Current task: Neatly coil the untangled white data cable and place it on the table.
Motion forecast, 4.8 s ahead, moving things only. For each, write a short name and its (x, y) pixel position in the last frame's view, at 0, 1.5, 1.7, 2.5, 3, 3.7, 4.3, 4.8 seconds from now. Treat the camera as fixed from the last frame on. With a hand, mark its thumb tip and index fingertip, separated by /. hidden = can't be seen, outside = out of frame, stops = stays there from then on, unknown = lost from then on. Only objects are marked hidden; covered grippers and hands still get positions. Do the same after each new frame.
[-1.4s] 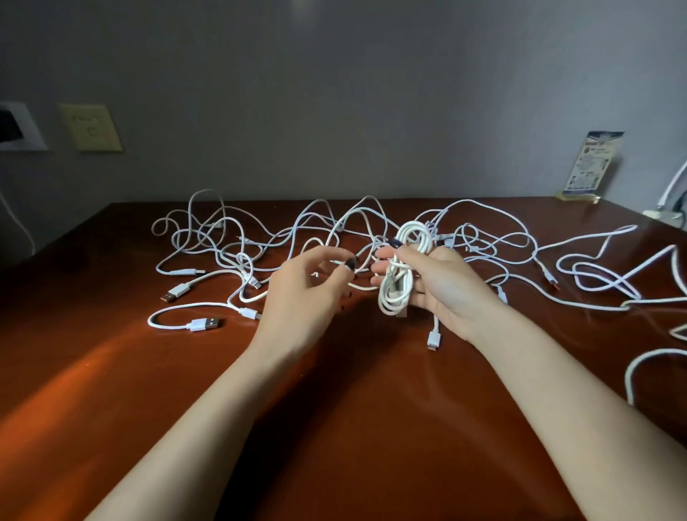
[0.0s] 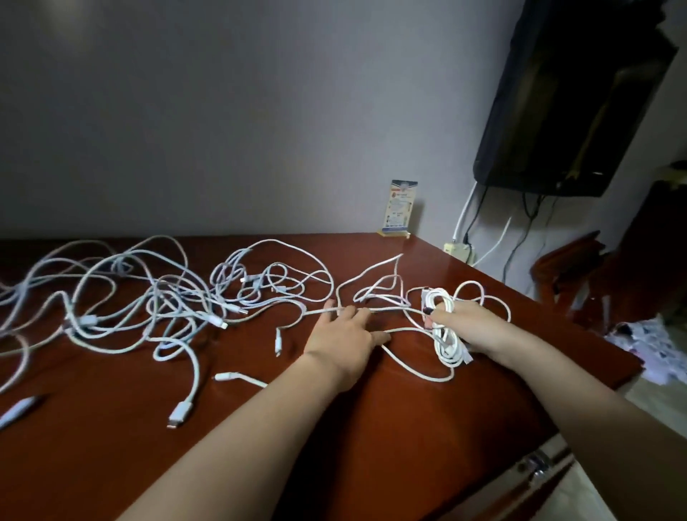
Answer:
bundled white data cable: (445, 331) (380, 311) (379, 312) (276, 351) stops
white USB cable with tie: (384, 295) (250, 288) (260, 287) outside stops
long loose white data cable: (403, 360) (169, 322) (172, 327) outside hidden (79, 190) outside outside
left hand: (370, 336)/(394, 319) (145, 320)/(156, 322) (140, 316)/(153, 317) (30, 272)/(24, 298) unknown
right hand: (426, 321)/(428, 330) (360, 298)/(373, 304) (359, 302)/(375, 312) (184, 346)/(173, 251) (67, 379)/(64, 348) outside (147, 231)/(51, 179) (29, 348)/outside

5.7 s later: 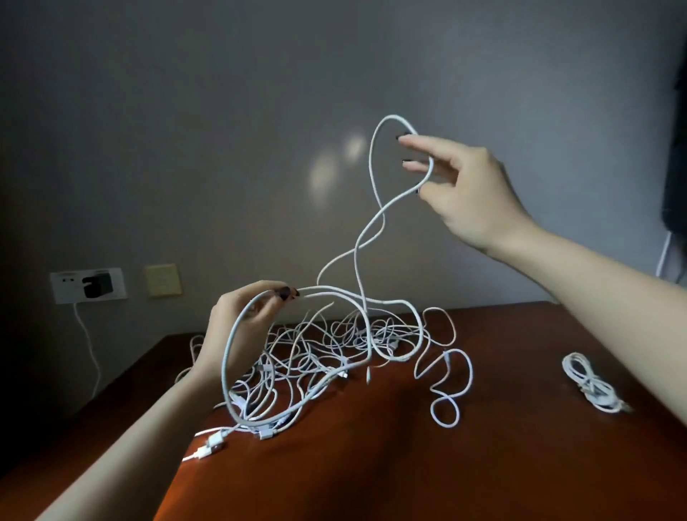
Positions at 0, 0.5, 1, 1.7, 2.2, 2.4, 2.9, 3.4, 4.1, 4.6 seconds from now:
white USB cable with tie: (445, 374) (445, 374) (445, 374) (445, 374) (418, 379) (419, 358) (438, 308) (328, 315) (230, 373) (475, 346)
long loose white data cable: (349, 295) (366, 407) (348, 419) (306, 354) (352, 474) stops
left hand: (281, 293)/(295, 290) (340, 371)/(342, 319) (321, 332)/(332, 342) (235, 384)/(270, 349) (234, 348)/(264, 332) (315, 333)/(338, 316) (445, 287)/(438, 273) (337, 260)/(343, 278) (317, 305)/(329, 320) (384, 350)/(396, 332)
right hand: (425, 187)/(400, 143) (409, 355)/(359, 344) (444, 352)/(408, 324) (472, 377)/(422, 356) (440, 390)/(436, 382) (421, 360)/(432, 358) (406, 284)/(407, 276) (375, 305)/(363, 297) (438, 357)/(401, 335) (444, 245)/(419, 246)

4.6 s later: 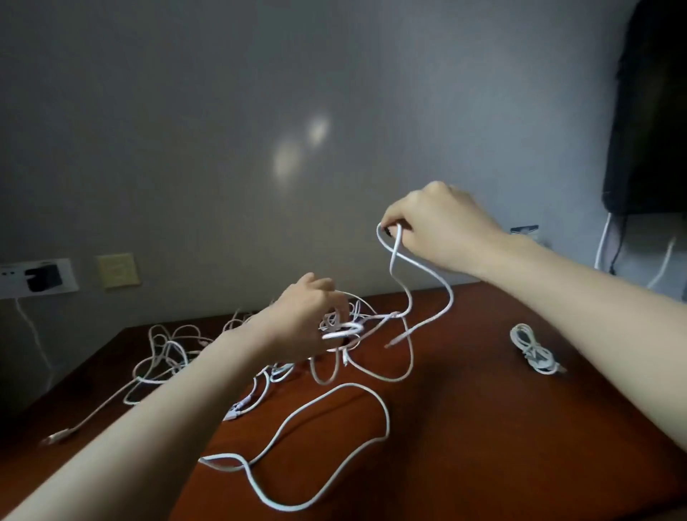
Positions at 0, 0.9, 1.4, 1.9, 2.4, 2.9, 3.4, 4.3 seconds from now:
white USB cable with tie: (395, 306) (395, 322) (305, 343) (294, 365) (312, 370) (349, 370) (320, 350) (282, 357)
left hand: (342, 326)/(354, 309) (338, 326)/(341, 347) (273, 303)/(289, 295) (265, 317)/(271, 309) (310, 324)/(319, 319) (364, 386)/(366, 377) (316, 329)/(321, 361) (281, 327)/(286, 334)
right hand: (395, 224)/(373, 225) (406, 252)/(408, 276) (323, 325)/(320, 339) (326, 362)/(324, 349) (337, 347)/(341, 364) (341, 350)/(360, 343) (342, 364)/(352, 375) (354, 357)/(357, 353)

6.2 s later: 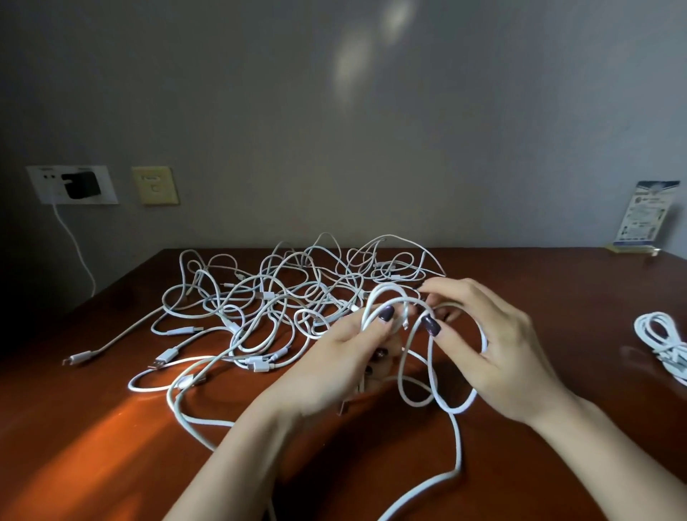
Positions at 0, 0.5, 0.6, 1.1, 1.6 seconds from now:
white USB cable with tie: (395, 322) (328, 295) (317, 292) (351, 308) (375, 313)
left hand: (395, 309)/(403, 323) (321, 266)/(349, 262) (315, 259)/(342, 250) (354, 281)/(389, 269) (395, 306)/(418, 311)
right hand: (434, 318)/(417, 288) (455, 300)/(438, 279) (467, 299)/(450, 273) (418, 359)/(392, 340) (390, 364)/(381, 336)

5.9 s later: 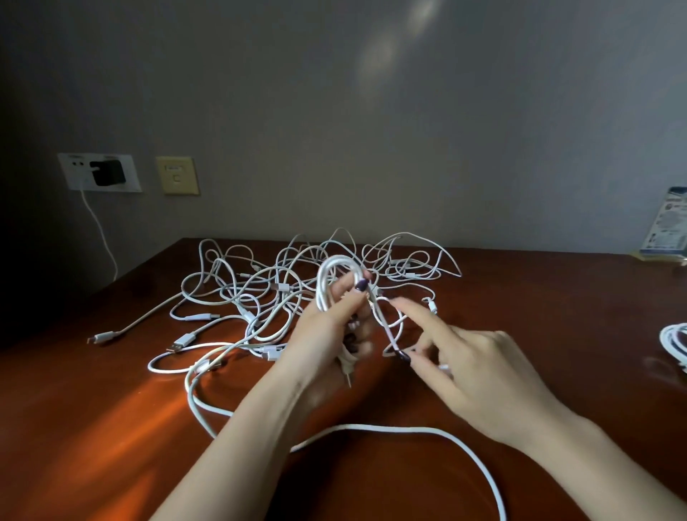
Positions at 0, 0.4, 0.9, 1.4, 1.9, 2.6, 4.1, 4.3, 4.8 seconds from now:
white USB cable with tie: (341, 295) (334, 304) (335, 292) (425, 339) (386, 314) (358, 305) (310, 280) (307, 280) (315, 279)
left hand: (369, 290)/(378, 279) (357, 285)/(364, 265) (349, 265)/(356, 283) (456, 360)/(474, 348) (412, 295)/(425, 306) (377, 268)/(419, 279) (337, 270)/(332, 284) (333, 275)/(330, 284) (342, 260)/(348, 273)
right hand: (404, 346)/(390, 317) (411, 349)/(417, 361) (414, 319)/(434, 341) (431, 324)/(456, 327) (408, 335)/(403, 285) (393, 371)/(404, 280) (440, 346)/(409, 329) (460, 331)/(424, 318) (409, 368)/(390, 367)

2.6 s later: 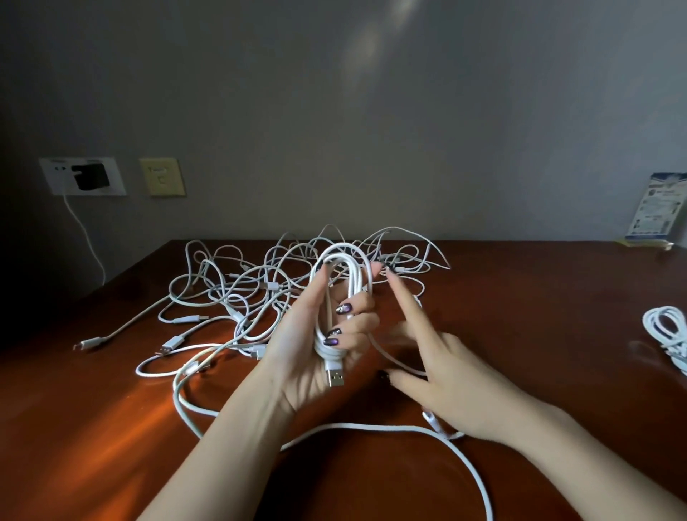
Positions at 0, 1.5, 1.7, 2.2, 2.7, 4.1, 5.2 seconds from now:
white USB cable with tie: (341, 301) (294, 277) (291, 277) (299, 276) (407, 334) (367, 313) (401, 337)
left hand: (359, 263)/(402, 272) (322, 266)/(316, 281) (318, 271)/(314, 280) (326, 256)/(332, 269) (397, 312)/(427, 350) (371, 334)/(375, 347) (414, 310)/(417, 376)
right hand: (380, 365)/(386, 273) (426, 338)/(395, 323) (446, 322)/(408, 311) (394, 361)/(376, 361) (396, 355)/(411, 356) (471, 267)/(456, 269) (429, 334)/(405, 306)

